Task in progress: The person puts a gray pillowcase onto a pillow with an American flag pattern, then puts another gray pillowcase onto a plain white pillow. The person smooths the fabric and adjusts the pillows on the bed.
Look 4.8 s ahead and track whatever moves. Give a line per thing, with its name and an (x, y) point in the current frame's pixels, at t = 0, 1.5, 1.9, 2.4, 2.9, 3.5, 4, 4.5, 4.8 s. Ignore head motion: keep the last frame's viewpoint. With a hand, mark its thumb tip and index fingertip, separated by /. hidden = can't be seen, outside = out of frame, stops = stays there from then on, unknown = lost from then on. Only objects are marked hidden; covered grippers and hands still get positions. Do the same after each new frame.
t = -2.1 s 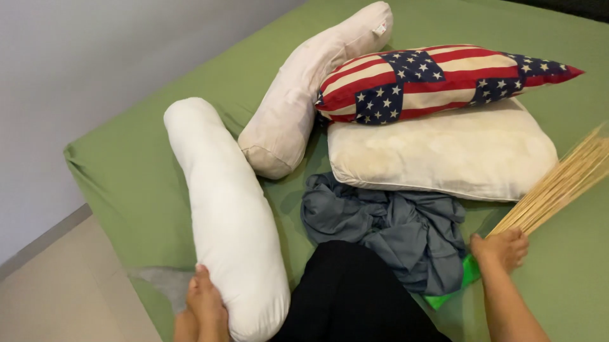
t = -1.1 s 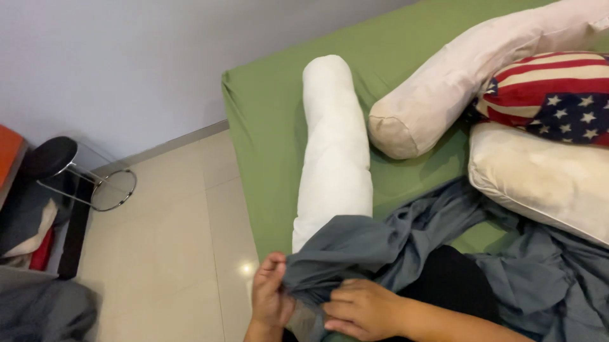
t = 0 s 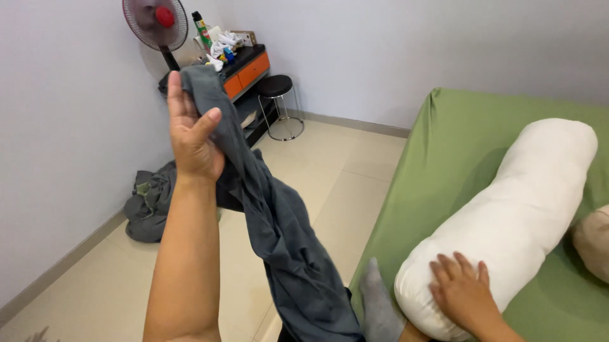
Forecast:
gray pillowcase: (276, 228) (389, 257) (391, 295) (402, 283) (394, 293) (380, 292) (398, 292) (402, 291) (401, 296)
white bolster pillow: (509, 223) (534, 187) stops
left hand: (213, 114)/(170, 73) (361, 208)/(365, 183) (358, 241)/(368, 238) (333, 240)/(358, 229) (382, 265)/(388, 245) (328, 246)/(337, 238) (394, 293)/(393, 273) (384, 278)/(389, 254) (392, 280)/(396, 284)
right hand: (434, 289)/(432, 262) (453, 261)/(461, 231) (465, 291)/(445, 286) (472, 263)/(451, 247) (418, 285)/(416, 264) (447, 267)/(449, 258) (448, 261)/(437, 258) (472, 256)/(466, 250) (467, 259)/(457, 256)

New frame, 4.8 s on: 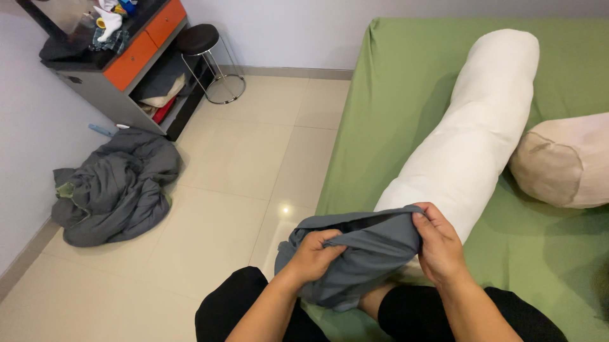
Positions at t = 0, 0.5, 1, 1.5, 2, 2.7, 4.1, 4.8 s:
gray pillowcase: (360, 255) (356, 259) (360, 264) (308, 226) (346, 246) (330, 256) (353, 268) (355, 270)
left hand: (346, 248)/(351, 249) (351, 260)/(358, 250) (359, 266)/(357, 243) (225, 191)/(257, 170) (254, 244)/(240, 222) (283, 233)/(294, 221) (333, 224)/(344, 217) (339, 253)/(341, 235)
right hand: (417, 213)/(407, 212) (392, 233)/(397, 222) (411, 244)/(415, 241) (394, 228)/(395, 202) (406, 225)/(399, 197) (397, 231)/(399, 197) (395, 238)/(387, 214) (390, 227)/(379, 210)

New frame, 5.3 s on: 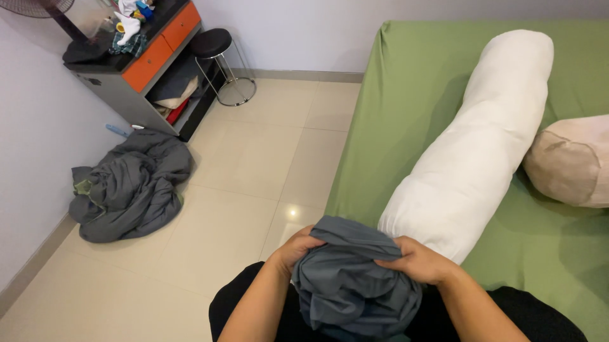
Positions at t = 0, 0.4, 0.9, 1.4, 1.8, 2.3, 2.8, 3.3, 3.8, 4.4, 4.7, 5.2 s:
gray pillowcase: (354, 276) (374, 263) (376, 243) (368, 251) (375, 256) (381, 251) (381, 243) (381, 255) (268, 210) (257, 215) (276, 160) (323, 192)
white bolster pillow: (478, 147) (478, 147) (478, 147) (478, 147) (478, 147) (478, 147) (478, 147) (478, 147) (478, 147) (513, 122) (522, 131) (504, 116)
left hand: (324, 237)/(336, 226) (337, 253)/(332, 239) (256, 224)/(261, 225) (258, 238)/(254, 230) (358, 267)/(354, 247) (348, 248)/(343, 250) (341, 249)/(340, 250) (295, 249)/(305, 236) (210, 218)/(224, 207) (204, 181)/(212, 160) (193, 135)/(198, 109) (269, 142)/(291, 126)
right hand: (379, 267)/(369, 259) (411, 219)/(396, 214) (445, 203)/(423, 201) (444, 204)/(422, 206) (428, 221)/(411, 221) (416, 223)/(430, 203) (366, 276)/(365, 267) (466, 173)/(470, 168) (373, 194)/(375, 191) (464, 189)/(454, 174) (439, 202)/(438, 177) (380, 159)/(379, 143)

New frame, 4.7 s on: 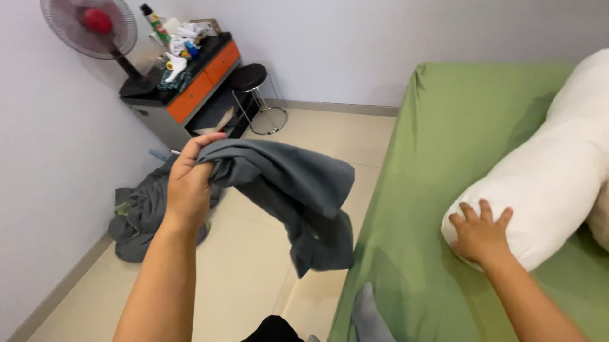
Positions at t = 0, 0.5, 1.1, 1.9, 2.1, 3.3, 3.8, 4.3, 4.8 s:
gray pillowcase: (295, 190) (340, 225) (442, 317) (454, 308) (454, 310) (472, 334) (450, 294) (434, 263) (349, 251)
American flag pillow: hidden hidden hidden hidden hidden outside outside outside (570, 295)
white bolster pillow: (542, 171) outside stops
left hand: (215, 162)/(223, 136) (293, 172)/(316, 157) outside/(326, 331) (380, 248)/(395, 222) (371, 241)/(415, 212) (407, 271)/(417, 282) unknown
right hand: (455, 240)/(454, 214) (397, 193)/(396, 177) (558, 315)/(553, 312) (598, 276)/(600, 259) (427, 262)/(464, 204) outside outside outside outside

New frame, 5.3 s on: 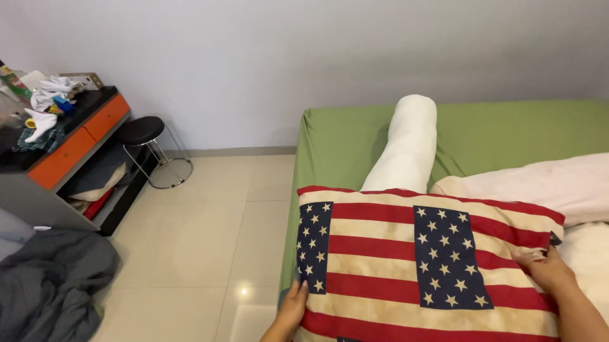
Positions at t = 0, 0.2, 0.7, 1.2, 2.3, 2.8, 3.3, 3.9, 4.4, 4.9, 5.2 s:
gray pillowcase: (284, 299) (295, 296) (332, 284) (271, 262) (345, 194) (341, 224) (359, 222) (343, 213) (307, 231) (286, 252) (275, 263)
American flag pillow: (428, 266) (450, 275) (449, 293) (398, 302) (420, 294) (428, 302) (425, 311) (459, 289) (440, 280) (417, 307) (408, 314)
left hand: (303, 281)/(303, 275) (308, 268)/(313, 262) (350, 331)/(363, 322) (181, 183)/(201, 180) (212, 233)/(221, 217) (243, 244)/(249, 223) (299, 311)/(301, 313) (317, 270)/(323, 271) (340, 315)/(328, 323) unknown
right hand: (515, 250)/(547, 242) (536, 257)/(560, 239) (409, 221)/(403, 185) (441, 302)/(411, 268) (395, 232)/(398, 216) (384, 226)/(383, 212) (391, 238)/(388, 222) (392, 249)/(378, 232) (329, 236)/(322, 224) (340, 244)/(338, 220) (341, 278)/(354, 243)

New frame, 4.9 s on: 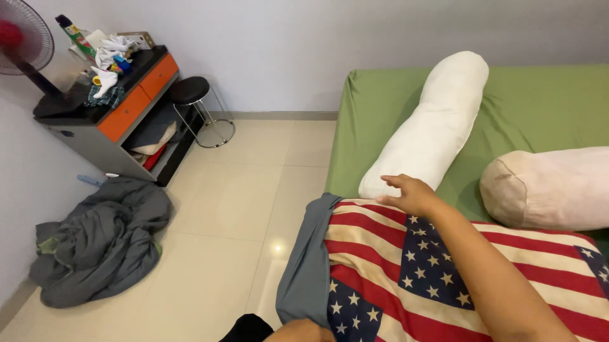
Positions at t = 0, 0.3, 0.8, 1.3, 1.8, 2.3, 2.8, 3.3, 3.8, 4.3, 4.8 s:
gray pillowcase: (323, 208) (312, 218) (309, 209) (299, 197) (343, 197) (403, 160) (411, 183) (396, 186) (387, 197) (389, 197) (380, 200)
American flag pillow: (457, 276) (446, 281) (438, 280) (442, 276) (457, 282) (477, 261) (534, 280) (523, 276) (518, 275) (520, 277) (504, 268)
right hand: (379, 205)/(379, 181) (377, 239)/(393, 207) (365, 248)/(358, 231) (347, 280)/(335, 259) (389, 226)/(384, 209) (496, 179)/(516, 166) (395, 256)/(396, 224) (393, 321)/(373, 287) (393, 272)/(385, 236) (421, 282)/(410, 248) (423, 235)/(398, 211)

